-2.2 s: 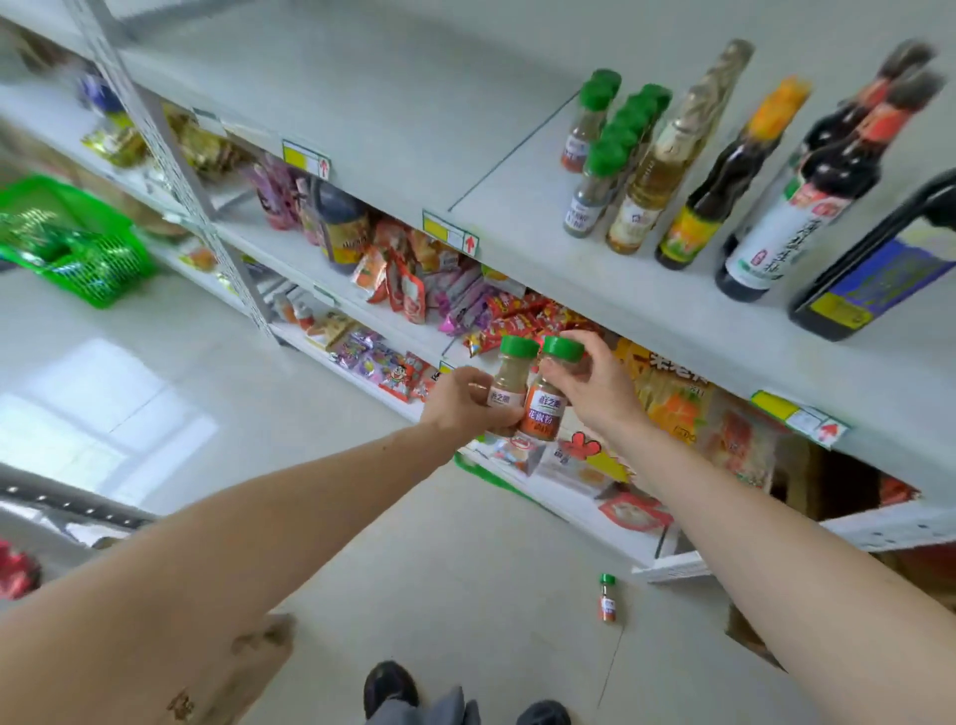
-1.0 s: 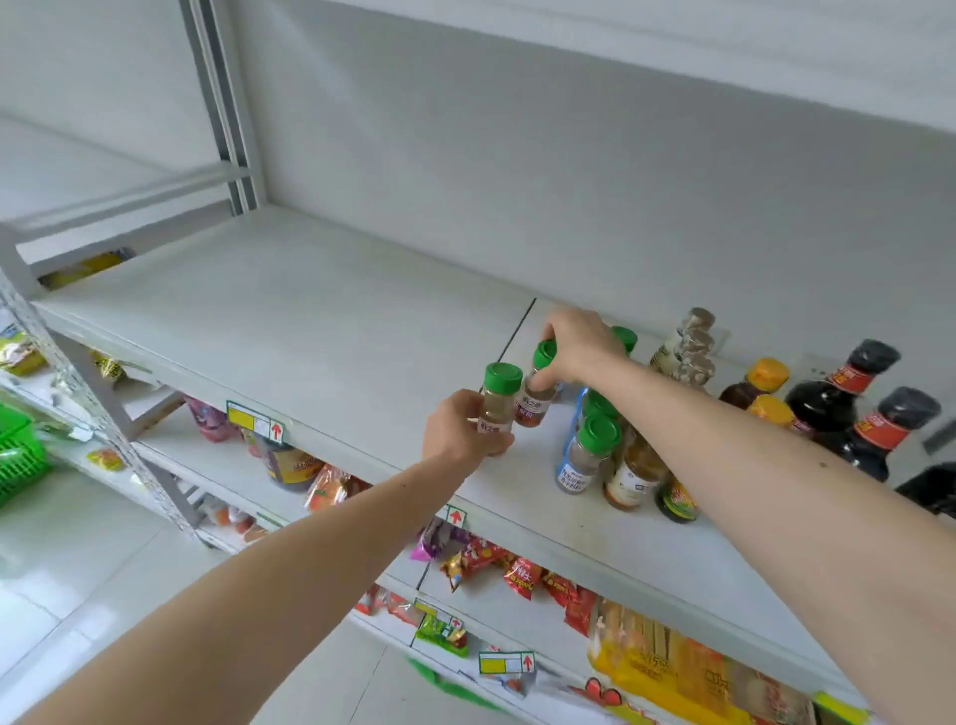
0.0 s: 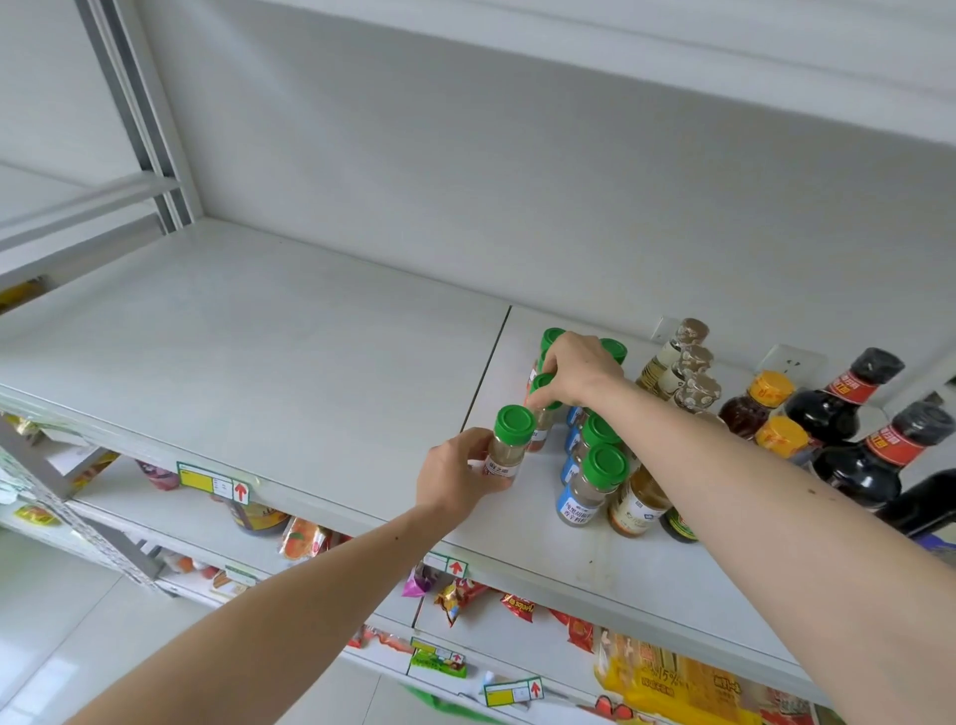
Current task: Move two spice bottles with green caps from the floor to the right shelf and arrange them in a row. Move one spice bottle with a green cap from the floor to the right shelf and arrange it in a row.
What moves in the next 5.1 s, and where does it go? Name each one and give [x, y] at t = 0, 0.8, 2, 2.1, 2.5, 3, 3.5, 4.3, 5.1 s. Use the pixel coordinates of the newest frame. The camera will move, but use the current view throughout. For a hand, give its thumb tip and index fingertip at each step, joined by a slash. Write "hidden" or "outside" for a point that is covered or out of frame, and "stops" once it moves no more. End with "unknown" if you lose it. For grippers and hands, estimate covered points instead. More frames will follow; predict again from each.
green-capped spice bottle with orange label: [506, 445] [532, 446] [540, 442] [539, 442] [538, 440] [534, 442] [532, 425] stops
green-capped spice bottle with orange label: [539, 414] [543, 393] stops
left hand: [510, 481]/[501, 445] [537, 483]/[528, 448] [551, 475]/[537, 420] [547, 477]/[536, 428] [546, 474]/[536, 424] [534, 479]/[496, 426] [546, 586]/[517, 548] outside outside
right hand: [525, 411]/[556, 396] [532, 377]/[569, 370] [528, 428]/[564, 406] [527, 427]/[562, 407] [530, 427]/[569, 409] [553, 406]/[573, 410] [586, 565]/[589, 546] outside outside

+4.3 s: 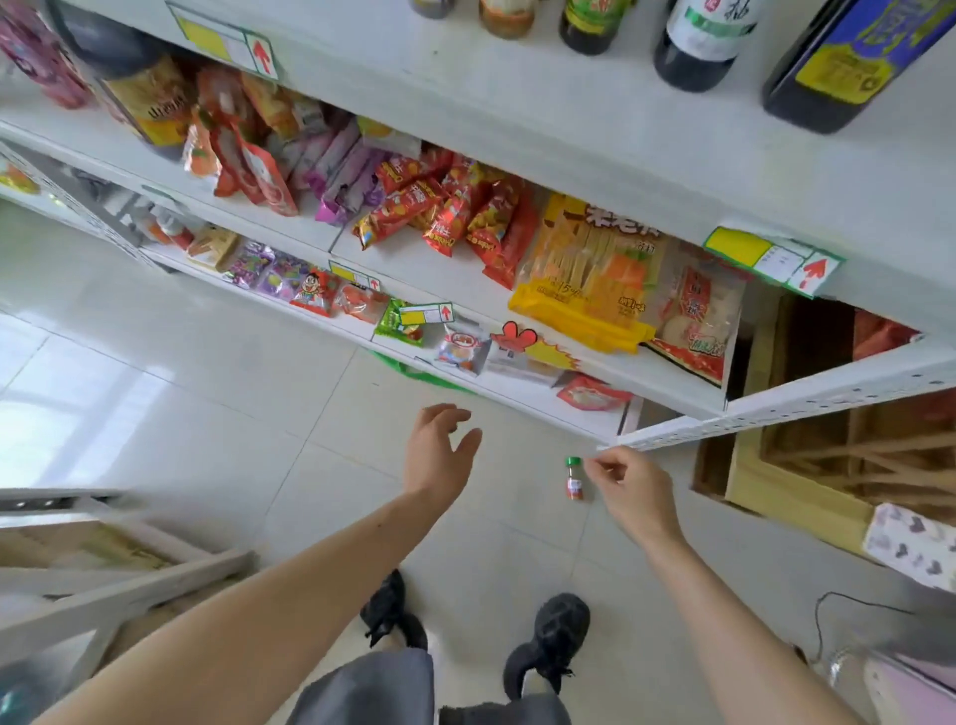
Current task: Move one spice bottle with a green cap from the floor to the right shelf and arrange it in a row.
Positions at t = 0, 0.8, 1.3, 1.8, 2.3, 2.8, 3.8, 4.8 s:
green-capped spice bottle with orange label: [574, 478] [574, 478] [562, 481] [547, 466] [529, 446] [368, 377] outside outside
left hand: [477, 432]/[471, 417] [538, 497]/[535, 495] [538, 496]/[535, 494] [546, 491]/[522, 474] [536, 471]/[515, 448] [433, 402]/[415, 370] outside outside
right hand: [586, 465]/[588, 470] [565, 491]/[577, 489] [562, 472]/[574, 470] [538, 459]/[550, 452] [510, 426]/[528, 390] [402, 322]/[432, 274] outside outside

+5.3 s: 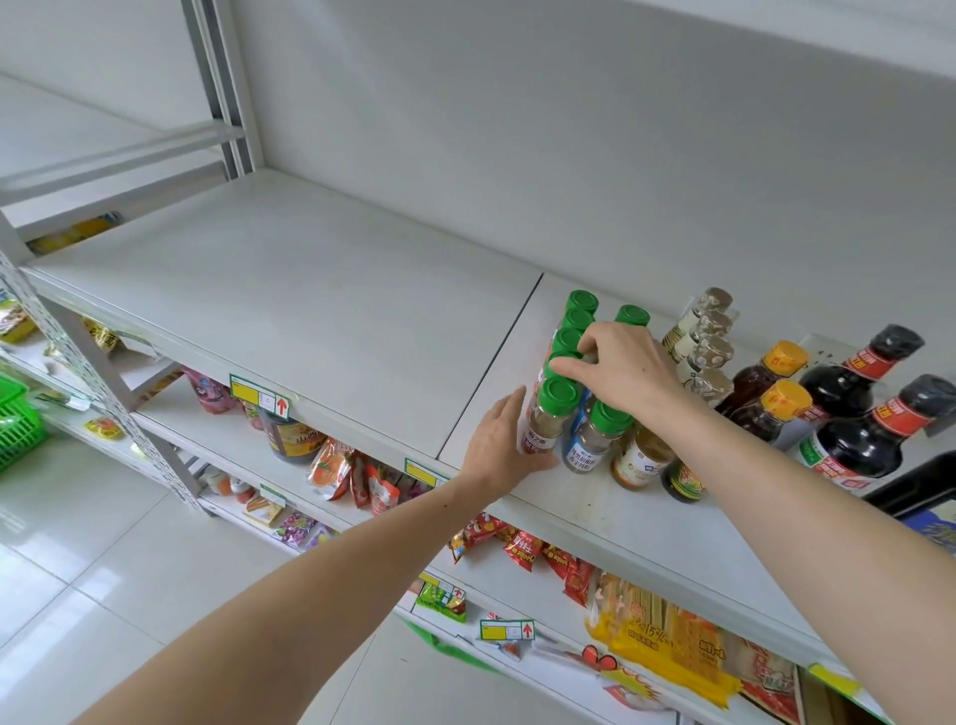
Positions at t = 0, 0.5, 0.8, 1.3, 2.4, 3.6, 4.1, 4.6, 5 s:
left hand: [555, 457]/[520, 387] [553, 451]/[544, 388] [561, 450]/[548, 389] [536, 375]/[523, 358] [549, 300]/[571, 314] [534, 325]/[555, 343] [531, 368]/[568, 374] [544, 384]/[538, 377] [557, 408]/[539, 386]
right hand: [549, 360]/[583, 353] [544, 354]/[561, 373] [546, 354]/[565, 376] [586, 324]/[596, 340] [588, 327]/[592, 334] [610, 343]/[615, 325] [582, 356]/[586, 331] [602, 458]/[616, 443] [604, 446]/[603, 421]

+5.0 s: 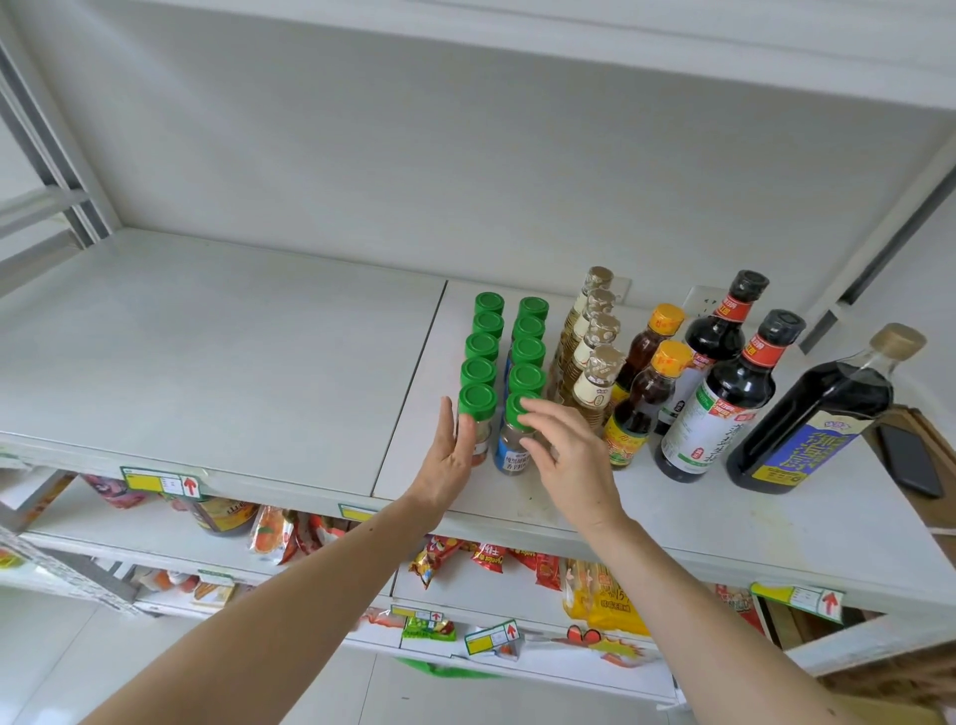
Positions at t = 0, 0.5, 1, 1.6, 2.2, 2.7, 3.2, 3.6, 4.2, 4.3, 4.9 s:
left hand: [475, 416]/[456, 397] [474, 417]/[453, 400] [475, 422]/[455, 403] [482, 441]/[446, 423] [567, 451]/[558, 437] [568, 452]/[561, 441] [622, 457]/[605, 439] [632, 450]/[615, 442] [691, 487]/[682, 474] [694, 469]/[675, 453] [707, 457]/[685, 444]
right hand: [528, 440]/[521, 416] [528, 432]/[523, 411] [529, 435]/[522, 405] [564, 469]/[572, 447] [558, 464]/[571, 440] [568, 466]/[573, 444] [615, 459]/[623, 437] [628, 461]/[629, 445] [694, 489]/[709, 471] [690, 480]/[714, 458] [693, 476]/[703, 447]

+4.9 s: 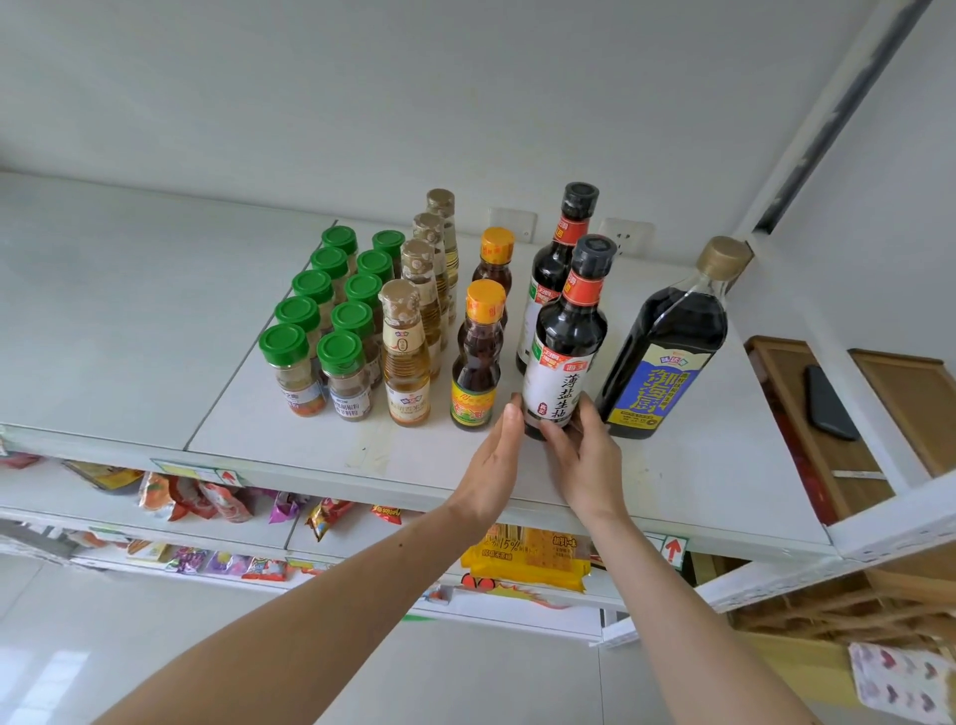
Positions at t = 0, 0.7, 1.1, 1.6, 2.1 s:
left hand: [522, 399]/[530, 387] [587, 433]/[602, 428] [626, 403]/[622, 393] [618, 405]/[626, 399] [615, 413]/[620, 408]
right hand: [543, 422]/[561, 390] [635, 443]/[658, 427] [632, 422]/[645, 395] [639, 426]/[646, 401] [642, 434]/[649, 409]

